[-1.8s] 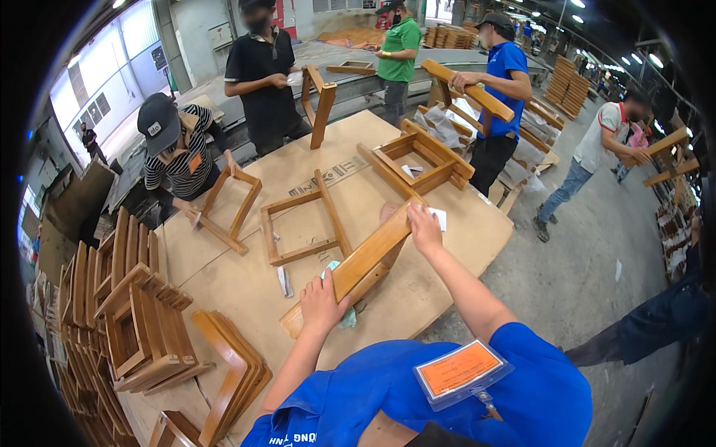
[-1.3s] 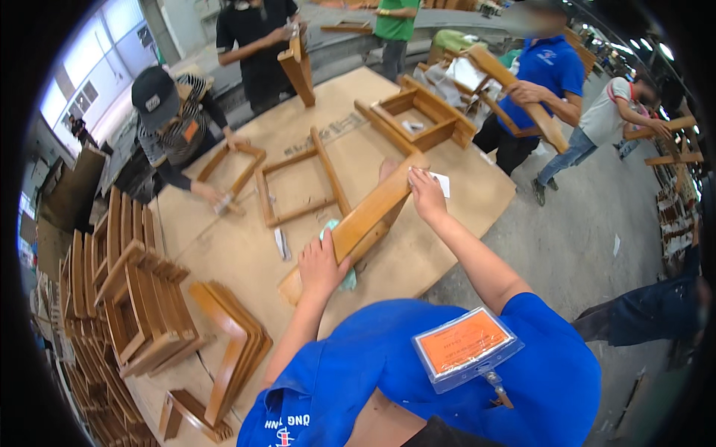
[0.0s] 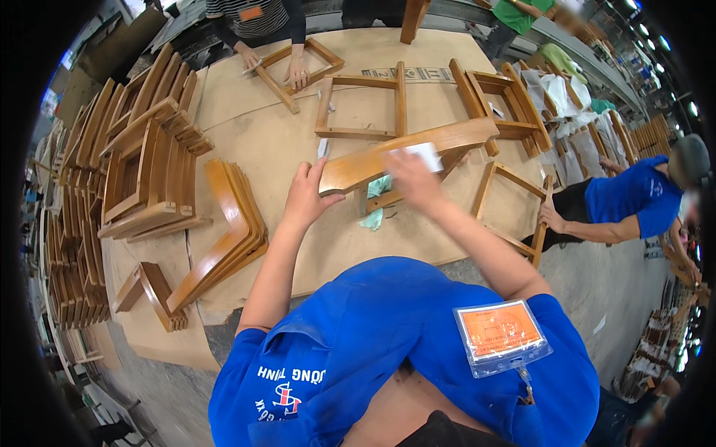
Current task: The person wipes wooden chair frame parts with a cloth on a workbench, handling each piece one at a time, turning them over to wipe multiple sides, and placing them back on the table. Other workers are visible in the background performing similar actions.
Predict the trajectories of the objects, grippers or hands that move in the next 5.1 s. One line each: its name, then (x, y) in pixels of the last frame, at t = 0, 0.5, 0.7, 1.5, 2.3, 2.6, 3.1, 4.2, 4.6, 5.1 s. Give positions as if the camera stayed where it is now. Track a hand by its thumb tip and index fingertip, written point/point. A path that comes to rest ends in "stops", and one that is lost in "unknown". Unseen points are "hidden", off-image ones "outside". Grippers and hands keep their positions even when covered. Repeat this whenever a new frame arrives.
small white sanding cloth: (422, 156) (417, 163) (368, 172) (377, 172) (412, 158) (343, 179) (344, 180) (487, 161) (492, 158) (481, 150)
left hand: (340, 197)/(325, 158) (340, 198)/(327, 161) (331, 199)/(320, 164) (339, 204)/(324, 174) (332, 201)/(316, 172) (329, 198)/(315, 171) (326, 196)/(310, 172) (323, 187)/(315, 175) (319, 189)/(310, 176) (301, 183)/(297, 177)
right hand: (397, 179)/(386, 161) (392, 184)/(378, 166) (359, 202)/(340, 187) (350, 201)/(339, 181) (385, 179)/(377, 158) (330, 212)/(315, 194) (329, 215)/(314, 198) (464, 160)/(464, 140) (464, 158)/(467, 139) (452, 153)/(451, 136)

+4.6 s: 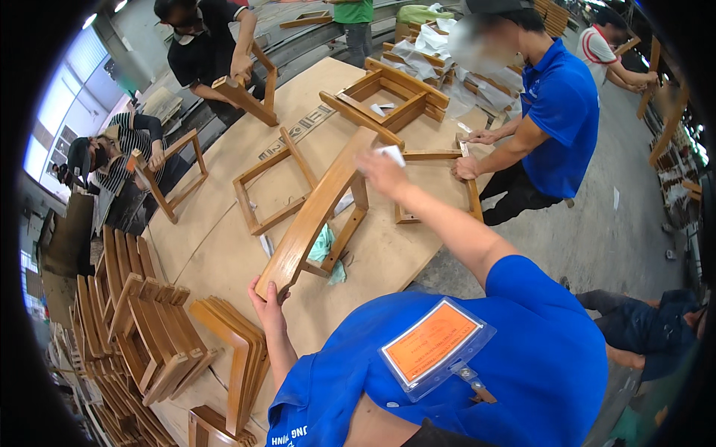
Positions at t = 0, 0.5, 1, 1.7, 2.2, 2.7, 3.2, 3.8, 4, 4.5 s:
wooden chair frame with curved armrest: (324, 212) (324, 210) (312, 221) (307, 239) (312, 228) (308, 245) (332, 232) (303, 251) (298, 256) (339, 268)
small white sanding cloth: (389, 156) (376, 157) (368, 150) (391, 207) (301, 223) (301, 236) (280, 240) (295, 239) (265, 248) (289, 239)
left hand: (269, 283)/(259, 276) (255, 286)/(252, 282) (251, 289)/(250, 288) (227, 269)/(214, 258) (232, 237)/(223, 223) (228, 247)/(230, 227) (251, 235)/(249, 215) (251, 246)/(242, 228) (254, 249)/(247, 228) (263, 253)/(262, 231)
right hand: (366, 175)/(357, 159) (354, 179)/(342, 167) (344, 173)/(336, 165) (389, 186)/(381, 186) (309, 239)/(287, 217) (301, 244)/(276, 226) (299, 248)/(276, 225) (298, 245)/(269, 228) (286, 259)/(260, 239) (289, 249)/(275, 238)

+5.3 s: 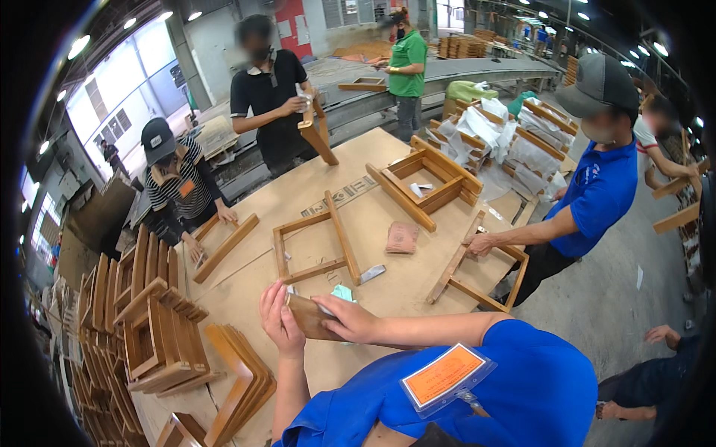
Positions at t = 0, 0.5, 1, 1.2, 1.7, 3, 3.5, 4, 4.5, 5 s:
wooden chair frame with curved armrest: (319, 321) (314, 318) (319, 303) (324, 301) (312, 298) (312, 306) (331, 296) (338, 295) (337, 297) (308, 295)
small white sanding cloth: (324, 310) (293, 294) (337, 304) (335, 290) (354, 302) (431, 344) (343, 292) (332, 267) (328, 267) (356, 303)
left hand: (284, 305)/(283, 285) (273, 291)/(274, 280) (266, 269)/(259, 262) (290, 273)/(255, 270) (253, 261)/(236, 264) (228, 262)/(219, 266) (288, 253)/(258, 247) (303, 254)/(273, 248) (305, 259)/(272, 254) (253, 263)/(230, 268)
right hand: (317, 319)/(306, 293) (303, 312)/(289, 282) (335, 328)/(335, 287) (334, 316)/(330, 274) (355, 325)/(351, 287) (419, 351)/(419, 329) (333, 294)/(332, 281) (321, 266)/(322, 256) (317, 266)/(318, 259) (351, 311)/(355, 296)

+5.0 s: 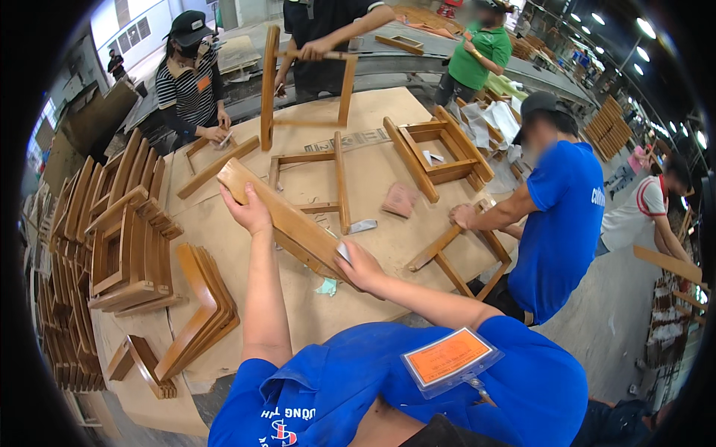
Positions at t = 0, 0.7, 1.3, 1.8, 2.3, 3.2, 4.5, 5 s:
wooden chair frame with curved armrest: (296, 232) (297, 239) (292, 256) (334, 266) (345, 277) (369, 282) (353, 242) (355, 243)
small white sanding cloth: (343, 253) (379, 275) (388, 276) (412, 225) (383, 228) (442, 250) (388, 282) (387, 276)
left hand: (247, 184)/(220, 186) (234, 195)/(209, 200) (216, 229)/(195, 237) (263, 268)/(243, 274) (339, 282)/(328, 277) (321, 291)/(325, 297) (325, 245)/(301, 211) (323, 255)/(302, 219)
right hand: (337, 259)/(344, 244) (370, 284)/(378, 265) (373, 267)/(371, 264) (397, 235)/(392, 229) (367, 248)/(366, 233) (429, 269)/(426, 246) (377, 283)/(369, 271) (374, 284)/(366, 272)

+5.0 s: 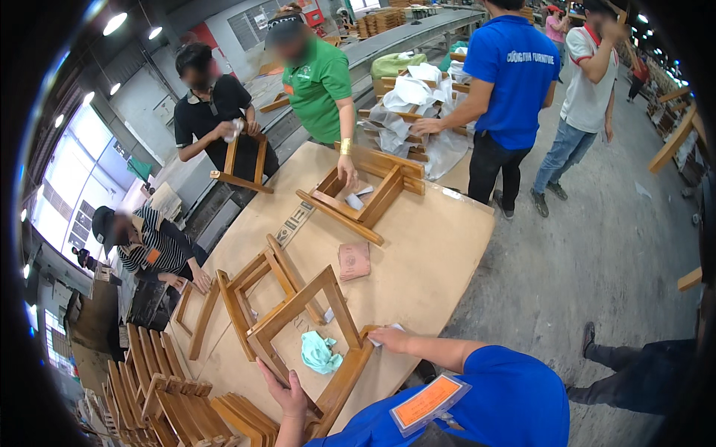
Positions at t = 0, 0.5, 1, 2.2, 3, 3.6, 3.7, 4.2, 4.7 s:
wooden chair frame with curved armrest: (313, 349) (304, 355) (312, 370) stops
small white sanding cloth: (387, 333) (380, 340) (378, 318) (372, 327) (375, 328) (392, 319) (396, 315) (405, 319) (405, 319)
left hand: (292, 375)/(257, 358) (279, 379)/(252, 367) (250, 400)/(254, 395) (291, 375)/(273, 366) stops
right hand: (379, 347)/(366, 341) (378, 344)/(363, 341) (386, 319)/(371, 317) (375, 340)/(362, 339) (378, 342)/(364, 338) (395, 331)/(382, 325) (399, 322)/(388, 316) (403, 331)/(394, 325) (404, 332)/(394, 325)

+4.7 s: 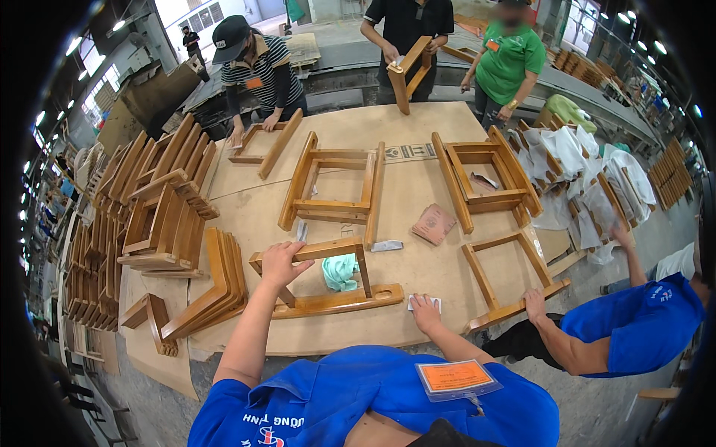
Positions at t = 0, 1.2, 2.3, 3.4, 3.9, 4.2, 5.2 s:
wooden chair frame with curved armrest: (326, 276) (325, 277) (325, 278) (350, 269) (347, 263) stops
small white sanding cloth: (424, 303) (424, 303) (423, 303) (425, 271) (401, 275) (410, 272) (388, 277)
left hand: (311, 262)/(302, 246) (311, 265)/(302, 249) (309, 267)/(301, 251) (338, 264)/(330, 249) (314, 266)/(305, 254) (319, 262)/(310, 251) (312, 262)/(305, 252)
right hand: (414, 312)/(412, 299) (414, 310)/(411, 299) (414, 310)/(411, 299) (425, 278)/(419, 266) (398, 284)/(390, 270) (400, 278)/(393, 268) (391, 285)/(388, 270)

